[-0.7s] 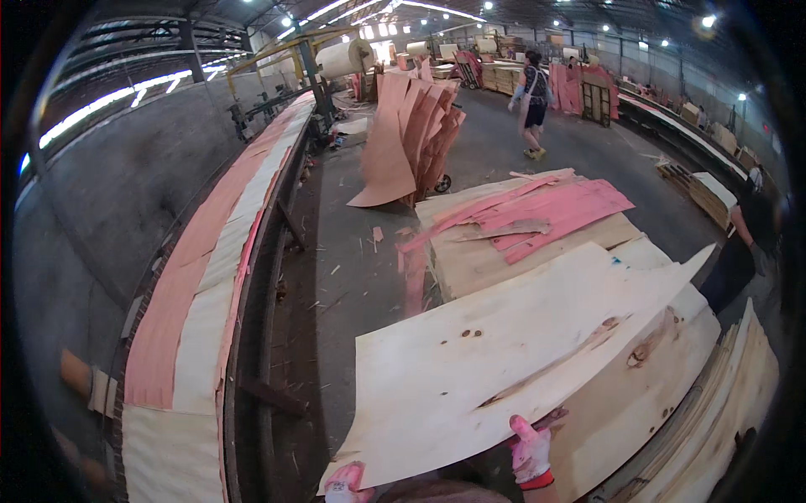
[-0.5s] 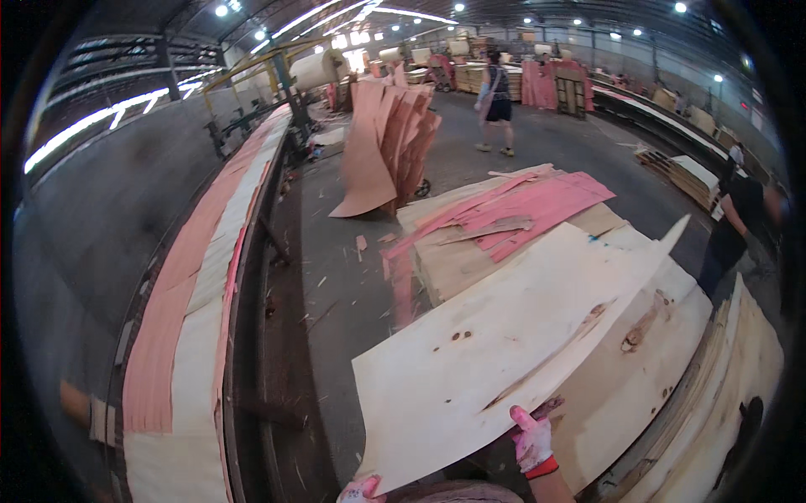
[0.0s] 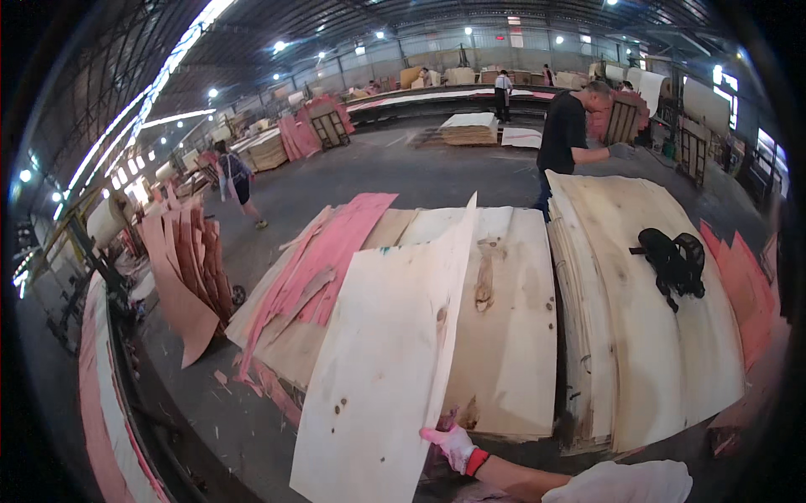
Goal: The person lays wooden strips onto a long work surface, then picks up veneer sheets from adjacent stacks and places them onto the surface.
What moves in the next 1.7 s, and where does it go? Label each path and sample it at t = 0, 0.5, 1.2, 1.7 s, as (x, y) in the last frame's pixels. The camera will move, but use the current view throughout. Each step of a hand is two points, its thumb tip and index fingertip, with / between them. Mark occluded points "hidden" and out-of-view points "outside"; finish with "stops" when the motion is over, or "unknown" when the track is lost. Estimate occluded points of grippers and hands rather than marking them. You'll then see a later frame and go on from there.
pale veneer sheet with knots: (380, 358) (379, 361) (376, 419) outside
dark wooden stick: (445, 424) (443, 419) (477, 401) (418, 465)
right hand: (423, 430)/(426, 422) (423, 426)/(425, 419) (459, 407)/(464, 398) (380, 488)/(367, 456)

